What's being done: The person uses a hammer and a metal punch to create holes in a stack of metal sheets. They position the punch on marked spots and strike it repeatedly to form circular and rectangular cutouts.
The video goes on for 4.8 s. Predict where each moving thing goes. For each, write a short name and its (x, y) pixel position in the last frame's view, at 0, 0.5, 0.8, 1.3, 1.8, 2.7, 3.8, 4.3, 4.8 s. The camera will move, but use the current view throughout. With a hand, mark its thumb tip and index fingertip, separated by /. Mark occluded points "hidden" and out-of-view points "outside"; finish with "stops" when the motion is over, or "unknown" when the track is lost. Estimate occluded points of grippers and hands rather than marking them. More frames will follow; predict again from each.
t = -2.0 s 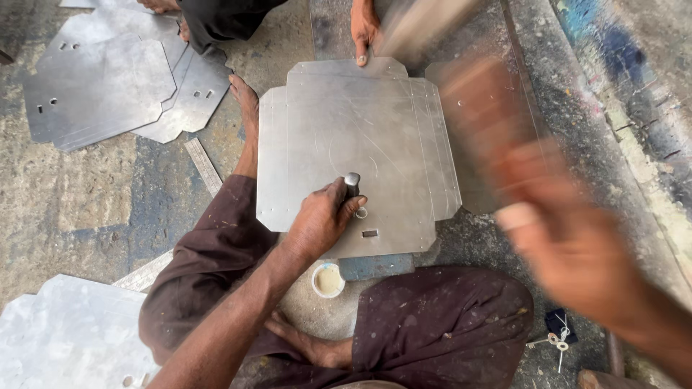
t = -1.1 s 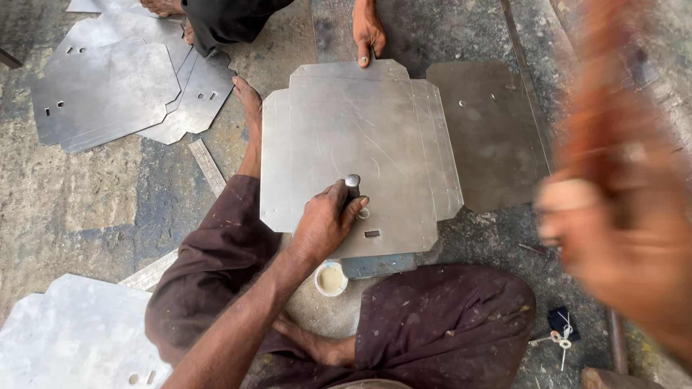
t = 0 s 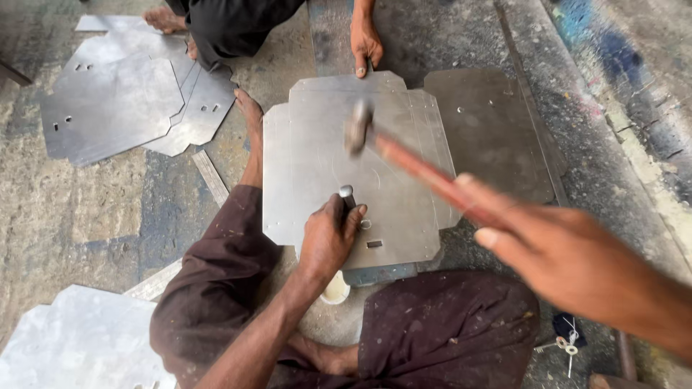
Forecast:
ball-peen hammer with red wooden handle: (422, 173) (417, 187) (426, 171) (410, 217) (457, 198) (421, 183) (429, 217) (438, 238) (492, 244)
short dark steel punch: (348, 201) (348, 204) (351, 206) (355, 214) (345, 218) (354, 219) (356, 231) (354, 231) (293, 220)
left hand: (362, 207)/(345, 215) (364, 209)/(348, 220) (365, 211)/(347, 222) (368, 217)/(350, 223) (357, 217)/(350, 225) (369, 221)/(351, 235) (373, 228)/(361, 238) (368, 233)/(359, 234) (294, 215)/(300, 215)
right hand: (487, 248)/(471, 187) (498, 266)/(478, 207) (482, 259)/(467, 192) (455, 263)/(429, 206) (507, 279)/(501, 215) (467, 268)/(447, 198) (512, 306)/(491, 236) (503, 317)/(495, 255) (509, 300)/(521, 261)

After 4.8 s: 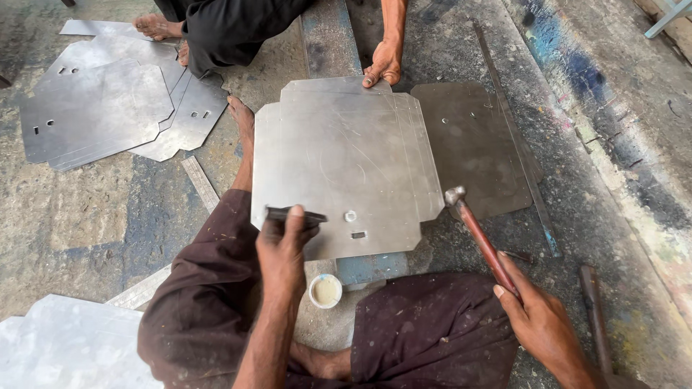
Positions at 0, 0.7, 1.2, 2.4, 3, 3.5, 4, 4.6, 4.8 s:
ball-peen hammer with red wooden handle: (481, 240) (496, 240) (456, 239) (416, 139) (453, 102) (433, 180) (419, 147) (406, 198) (502, 108)
short dark steel punch: (295, 215) (322, 192) (325, 194) (334, 190) (337, 191) (333, 196) (342, 196) stops
left hand: (297, 209)/(301, 212) (332, 188)/(327, 201) (334, 190)/(329, 201) (348, 192)/(334, 205) (351, 192)/(332, 202) (346, 194)/(338, 203) (358, 199)/(339, 202) (357, 200)/(341, 204) (360, 200)/(345, 205)
right hand: (499, 291)/(508, 255) (506, 300)/(517, 264) (478, 304)/(483, 259) (470, 228)/(465, 158) (468, 204)/(474, 131) (473, 250)/(472, 191) (447, 214)/(437, 150) (464, 255)/(449, 207) (519, 210)/(525, 135)

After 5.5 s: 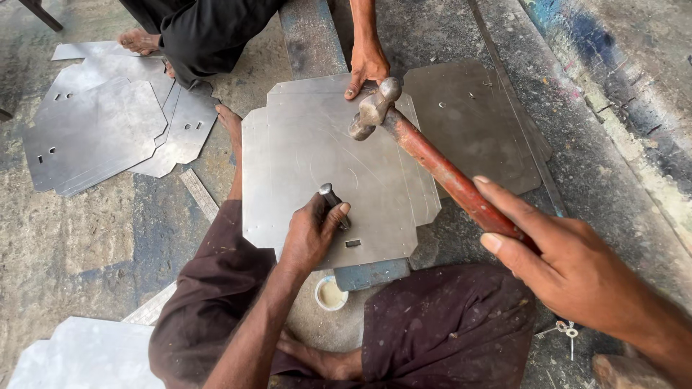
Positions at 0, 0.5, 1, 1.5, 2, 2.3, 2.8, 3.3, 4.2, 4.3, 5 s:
ball-peen hammer with red wooden handle: (443, 173) (408, 197) (400, 220) (406, 222) (409, 227) (439, 245) (476, 271) (517, 253) (419, 241) (469, 226) (431, 242)
short dark steel punch: (334, 204) (342, 203) (342, 210) (345, 209) (347, 208) (323, 192) (334, 194) (344, 199) (336, 205) (331, 200) (329, 200)
left hand: (348, 206)/(335, 213) (356, 209)/(339, 210) (358, 211)/(341, 211) (358, 218)/(341, 215) (356, 221)/(344, 213) (335, 202)/(330, 194) (343, 201)/(331, 204) (349, 211)/(336, 203) (339, 218)/(333, 203) (335, 213)/(331, 202) (333, 213)/(329, 202)
right hand: (488, 254)/(484, 187) (460, 255)/(446, 194) (456, 270)/(439, 217) (460, 282)/(444, 222) (473, 298)/(459, 256) (475, 318)/(480, 268) (494, 338)/(505, 296) (520, 335)/(529, 293) (450, 315)/(456, 261) (484, 314)/(498, 253) (457, 309)/(468, 257)

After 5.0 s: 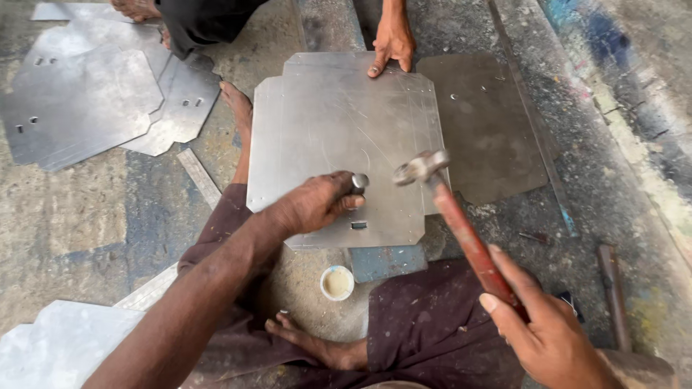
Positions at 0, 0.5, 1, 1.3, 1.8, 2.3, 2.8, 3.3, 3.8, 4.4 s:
ball-peen hammer with red wooden handle: (463, 234) (504, 253) (506, 252) (511, 259) (636, 256) (518, 247) (537, 247) (558, 247) (460, 253) (547, 257)
short dark steel punch: (358, 187) (264, 168) (366, 174) (401, 176) (405, 183) (401, 186) (403, 193) (398, 190) (395, 198) (397, 198)
left hand: (364, 201)/(355, 189) (267, 160)/(269, 166) (375, 176)/(369, 171) (412, 187)/(395, 189) (414, 198)/(399, 191) (410, 203)/(399, 190) (405, 208)/(396, 189) (401, 204)/(395, 193) (397, 212)/(398, 200) (395, 212)/(395, 198)
right hand: (490, 304)/(500, 252) (514, 325)/(526, 278) (518, 321)/(531, 279) (521, 325)/(537, 285) (607, 344)/(625, 291) (540, 327)/(552, 272) (593, 320)/(589, 308) (560, 335)/(586, 283) (498, 320)/(504, 273) (527, 325)/(545, 272)

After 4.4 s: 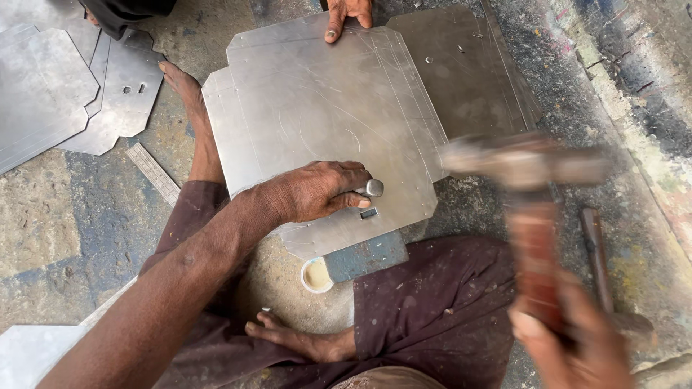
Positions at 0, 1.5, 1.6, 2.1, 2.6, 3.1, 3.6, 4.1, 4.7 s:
ball-peen hammer with red wooden handle: (534, 243) (491, 270) (490, 273) (441, 252) (435, 247) (437, 245) (469, 250) (482, 149) (466, 131)
short dark steel punch: (369, 189) (347, 162) (354, 164) (367, 152) (365, 139) (363, 136) (368, 140) (356, 139) (353, 137)
silver metal sheet with notched corners: (325, 132) (344, 139) (344, 138) (348, 135) (349, 126) stops
left hand: (367, 207)/(368, 188) (362, 162)/(355, 157) (364, 163)/(360, 163) (376, 147)/(373, 149) (373, 132)/(371, 139) (370, 131)/(369, 134) (379, 136)/(377, 139) (363, 133)/(361, 139) (357, 130)/(358, 136)
right hand: (515, 318)/(532, 259) (493, 326)/(505, 287) (489, 324)/(497, 287) (446, 290)/(456, 256) (439, 275)/(446, 242) (434, 264)/(442, 231) (468, 279)/(468, 254) (510, 183)/(509, 154) (512, 144)/(494, 115)

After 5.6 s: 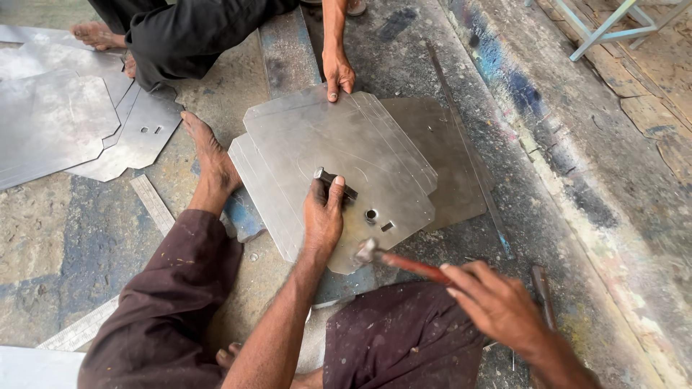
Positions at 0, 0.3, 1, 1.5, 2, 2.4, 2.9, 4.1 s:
ball-peen hammer with red wooden handle: (416, 268) (446, 224) (393, 283) (488, 270) (482, 326) (482, 330) (483, 333) (481, 320)
short dark steel punch: (336, 184) (333, 188) (329, 187) (333, 189) (382, 223) hidden hidden hidden
silver metal sheet with notched corners: (333, 176) (332, 181) (331, 179) (329, 180) (334, 183) (335, 184) (336, 187) (308, 208)
left hand: (339, 177)/(339, 185) (335, 180)/(336, 188) (332, 179)/(335, 188) (336, 185)/(337, 193) (405, 246)/(392, 217) (407, 261)/(398, 235) (390, 244)/(402, 214) (272, 286)/(275, 271)
right hand: (452, 293)/(442, 268) (466, 258)/(464, 226) (417, 320)/(411, 285) (475, 307)/(489, 289) (469, 356)/(480, 339) (468, 357)/(480, 339) (470, 360)/(482, 344) (465, 342)/(483, 325)

